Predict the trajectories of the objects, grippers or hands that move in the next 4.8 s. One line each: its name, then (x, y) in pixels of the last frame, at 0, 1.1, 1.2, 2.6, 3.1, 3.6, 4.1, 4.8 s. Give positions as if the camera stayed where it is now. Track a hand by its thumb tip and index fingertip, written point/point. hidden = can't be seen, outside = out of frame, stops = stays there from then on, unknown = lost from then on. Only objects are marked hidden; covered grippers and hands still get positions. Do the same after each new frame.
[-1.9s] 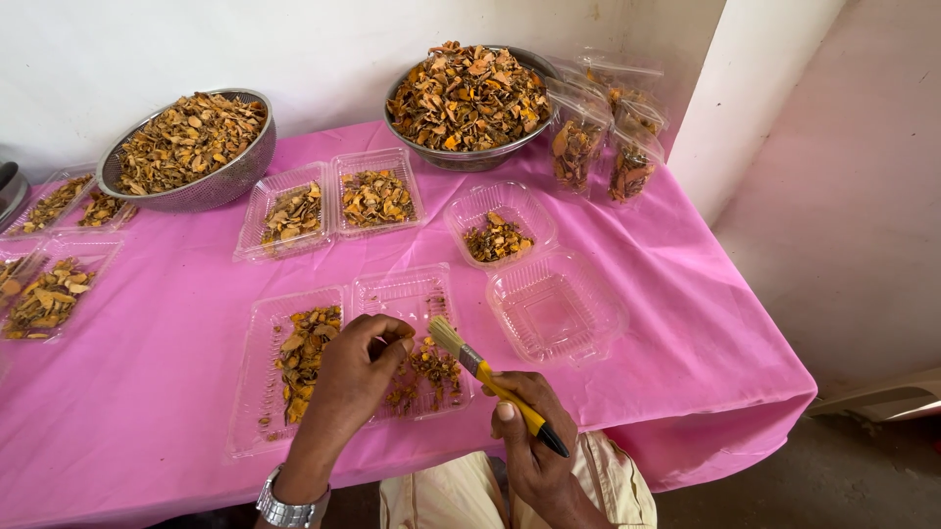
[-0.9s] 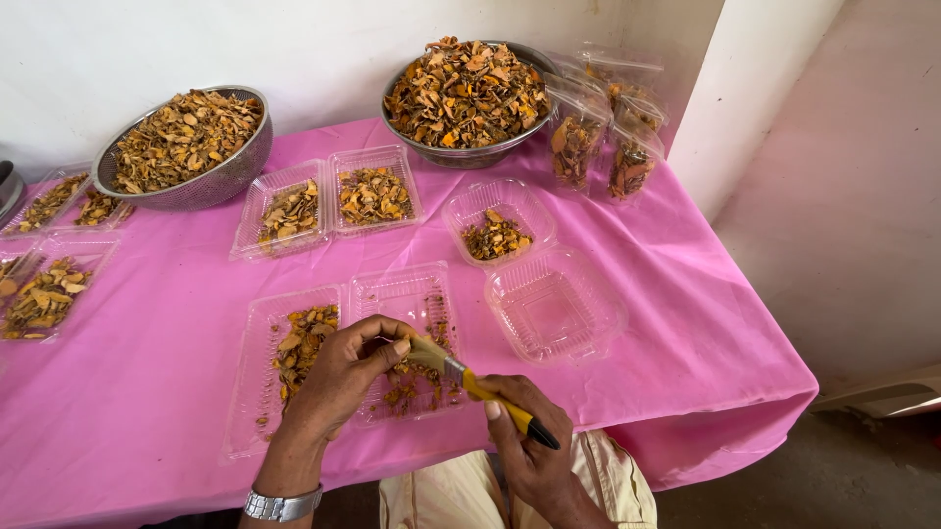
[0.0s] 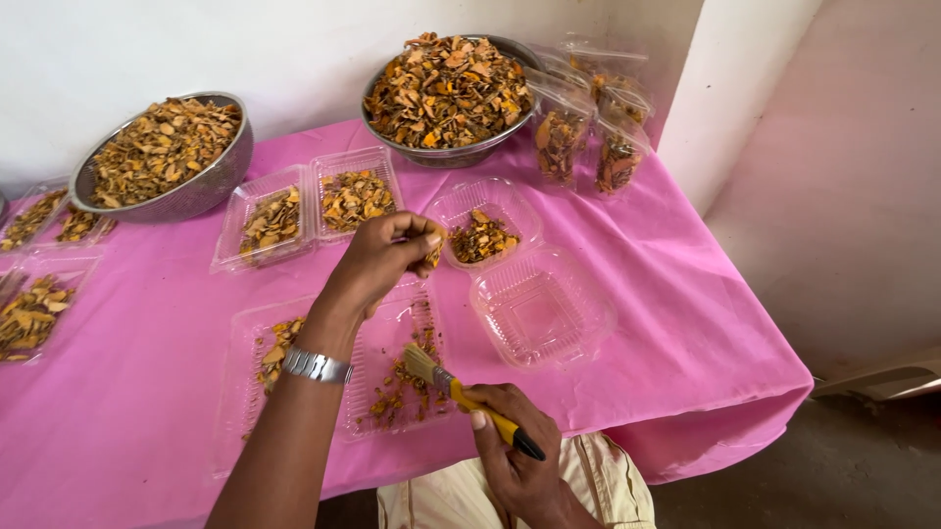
yellow-handled paintbrush: (469, 398) (484, 382) (482, 384) (483, 387) (484, 385) (482, 386) (482, 401) (471, 396)
pinch of dried turmeric pieces: hidden hidden hidden hidden hidden (418, 372) (399, 355) (394, 359)
left hand: (435, 243)/(442, 242) (388, 355)/(394, 340) (382, 411)/(373, 382) (446, 375)/(445, 366) (409, 401)/(425, 358) (419, 383)/(430, 364) (402, 359)/(404, 355) (399, 356)/(406, 358)
right hand: (479, 415)/(468, 391) (496, 406)/(482, 380) (492, 408)/(481, 378) (495, 412)/(484, 383) (495, 410)/(485, 381) (495, 412)/(483, 380) (500, 412)/(486, 397) (482, 413)/(470, 394)

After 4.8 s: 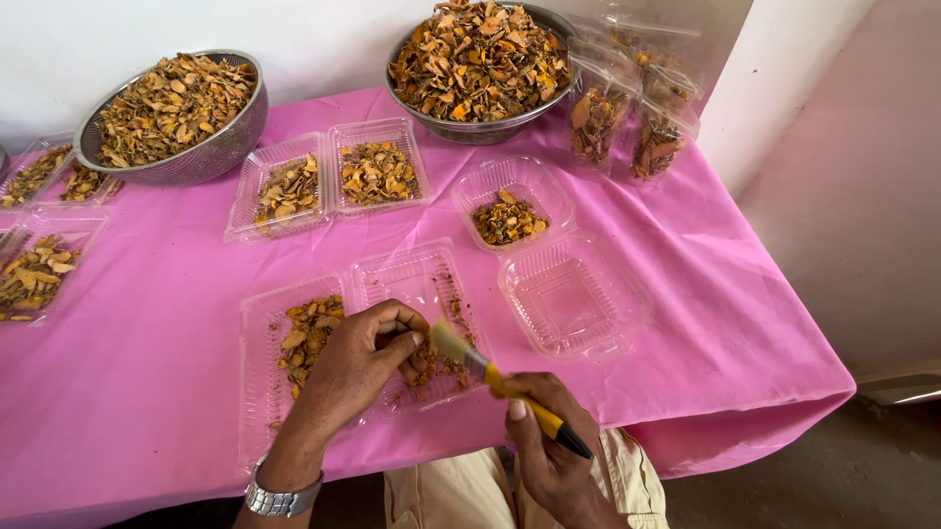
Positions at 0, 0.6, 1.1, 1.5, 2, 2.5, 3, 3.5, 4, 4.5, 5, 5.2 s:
yellow-handled paintbrush: (504, 385) (511, 380) (503, 387) (509, 379) (499, 384) (511, 380) (509, 379) (524, 367) (528, 365) (506, 388) (512, 382) (512, 382)
pinch of dried turmeric pieces: (419, 341) (421, 343) (417, 338) (414, 337) (413, 334) (412, 340) (485, 205) hidden hidden hidden hidden hidden
pinch of dried turmeric pieces: hidden hidden hidden hidden hidden hidden hidden hidden hidden (423, 325) (428, 310) (462, 241)
left hand: (423, 339)/(431, 341) (423, 341)/(429, 344) (421, 336)/(428, 334) (409, 314)/(433, 333) (409, 326)/(428, 327) (413, 337)/(425, 329) (476, 200)/(492, 201) (434, 238)/(437, 250) (443, 356)/(455, 329) (431, 326)/(431, 326) (426, 312)/(430, 312) (465, 241)/(468, 236)
right hand: (517, 404)/(502, 383) (523, 397)/(513, 373) (518, 404)/(504, 381) (524, 403)/(512, 374) (513, 402)/(500, 380) (525, 398)/(513, 375) (521, 399)/(511, 373) (536, 387)/(523, 363) (540, 387)/(529, 362) (520, 400)/(504, 382) stops

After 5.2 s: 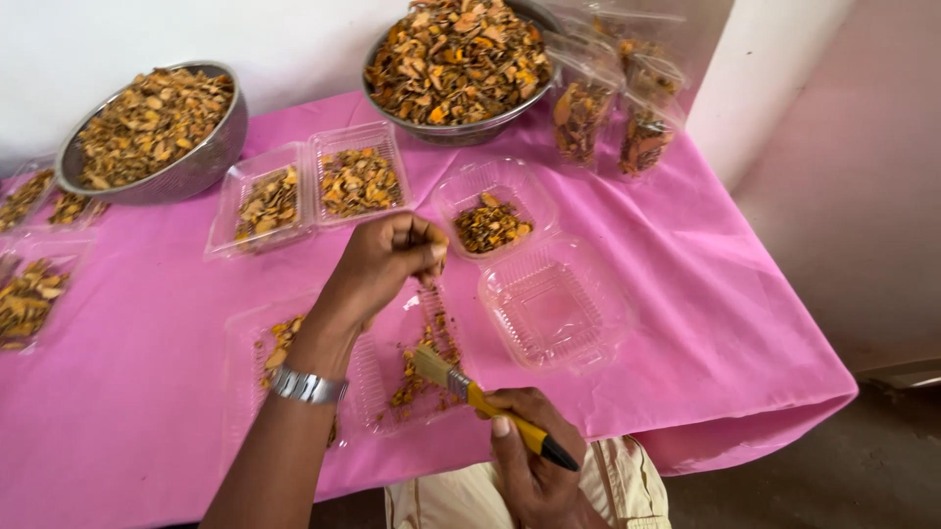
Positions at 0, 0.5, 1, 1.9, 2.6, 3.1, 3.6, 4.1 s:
yellow-handled paintbrush: (490, 406) (498, 394) (498, 389) (497, 381) (501, 386) (494, 399) stops
pinch of dried turmeric pieces: (440, 254) (471, 223) hidden hidden hidden hidden hidden hidden
pinch of dried turmeric pieces: hidden hidden hidden hidden hidden (405, 334) (404, 336) (479, 219)
left hand: (442, 254)/(445, 249) (465, 220)/(481, 225) (395, 409)/(386, 388) (418, 391)/(436, 329) (435, 364)/(435, 356) (404, 340)/(408, 338) (405, 338)/(411, 333) (478, 227)/(485, 230)
right hand: (502, 422)/(487, 398) (506, 406)/(495, 391) (509, 404)/(500, 386) (513, 406)/(504, 388) (510, 403)/(502, 383) (507, 414)/(494, 396) (494, 416)/(481, 391) (498, 414)/(485, 393)

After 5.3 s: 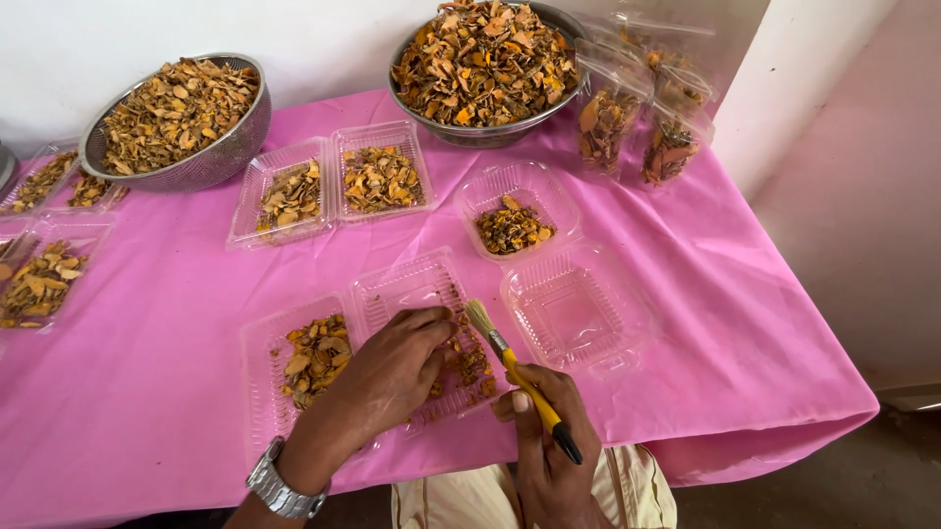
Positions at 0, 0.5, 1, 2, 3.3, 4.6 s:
yellow-handled paintbrush: (519, 376) (520, 374) (522, 372) (524, 372) (528, 375) (537, 385)
left hand: (450, 355)/(456, 336) (444, 340)/(451, 339) (446, 328)/(453, 274) (455, 374)/(468, 363) (486, 386)/(486, 369) (459, 388)/(464, 373)
right hand: (524, 395)/(514, 370) (524, 395)/(518, 367) (526, 394)/(518, 366) (527, 393)/(521, 366) (535, 398)/(528, 369) (546, 411)/(539, 379)

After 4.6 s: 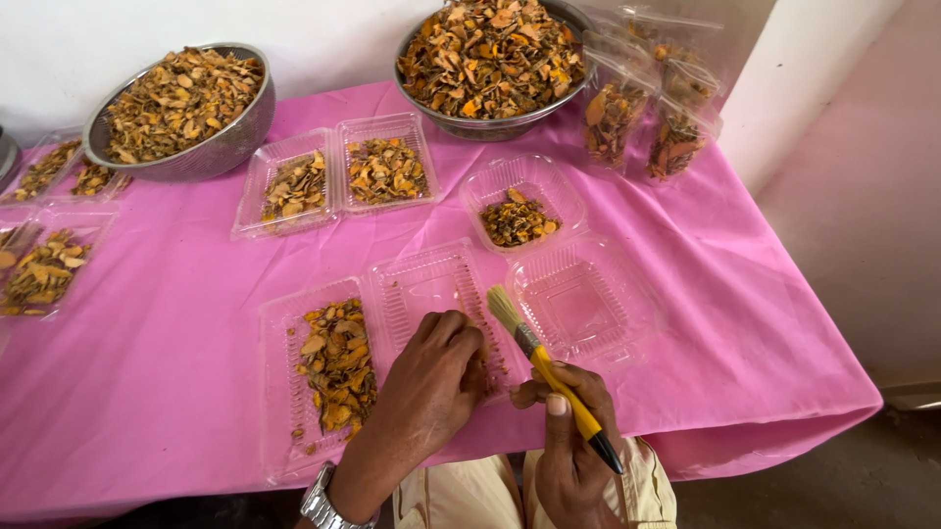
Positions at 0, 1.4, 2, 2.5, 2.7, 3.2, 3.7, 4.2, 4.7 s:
left hand: (470, 377)/(476, 362) (464, 380)/(469, 378) (428, 389)/(433, 367) (406, 378)/(436, 352) (412, 368)/(426, 352) (449, 369)/(466, 349) (463, 378)/(468, 370) (481, 376)/(496, 350) (461, 383)/(476, 360)

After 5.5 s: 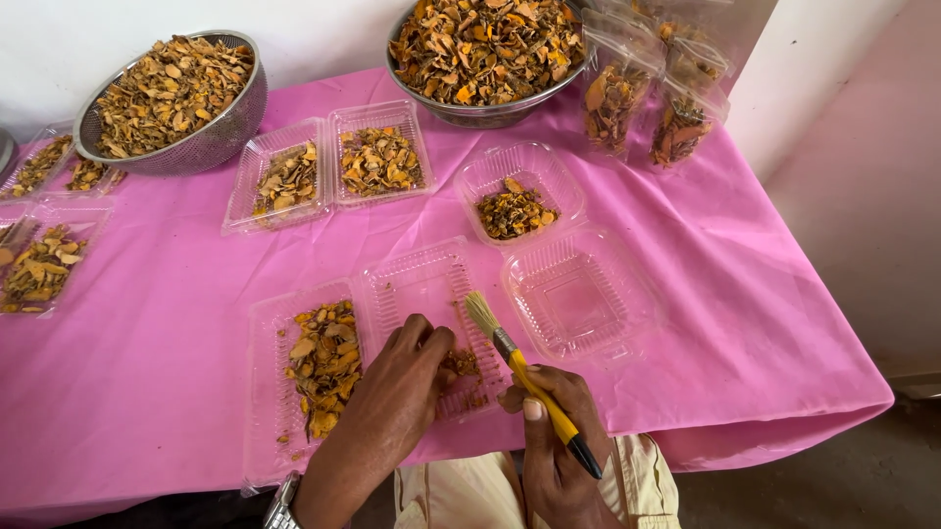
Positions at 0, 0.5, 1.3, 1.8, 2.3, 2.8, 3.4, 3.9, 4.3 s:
yellow-handled paintbrush: (529, 378) (528, 378) (528, 383) (511, 392) (505, 387) (494, 391) (503, 389) (515, 378) (519, 381)
pinch of dried turmeric pieces: (445, 367) (435, 355) (431, 323) (421, 321) (421, 330) (414, 330) (418, 331) (415, 332) (495, 191)
left hand: (413, 381)/(452, 351) (440, 360)/(444, 366) (419, 321)/(425, 310) (402, 308)/(429, 302) (411, 325)/(431, 309) (402, 315)/(429, 311) (409, 315)/(430, 315) (412, 326)/(415, 314) (498, 184)/(503, 178)
right hand: (537, 403)/(530, 371) (535, 404)/(528, 369) (539, 408)/(530, 375) (522, 418)/(508, 390) (513, 415)/(503, 383) (502, 417)/(495, 386) (514, 417)/(504, 385) (521, 404)/(516, 373) (524, 404)/(514, 375)

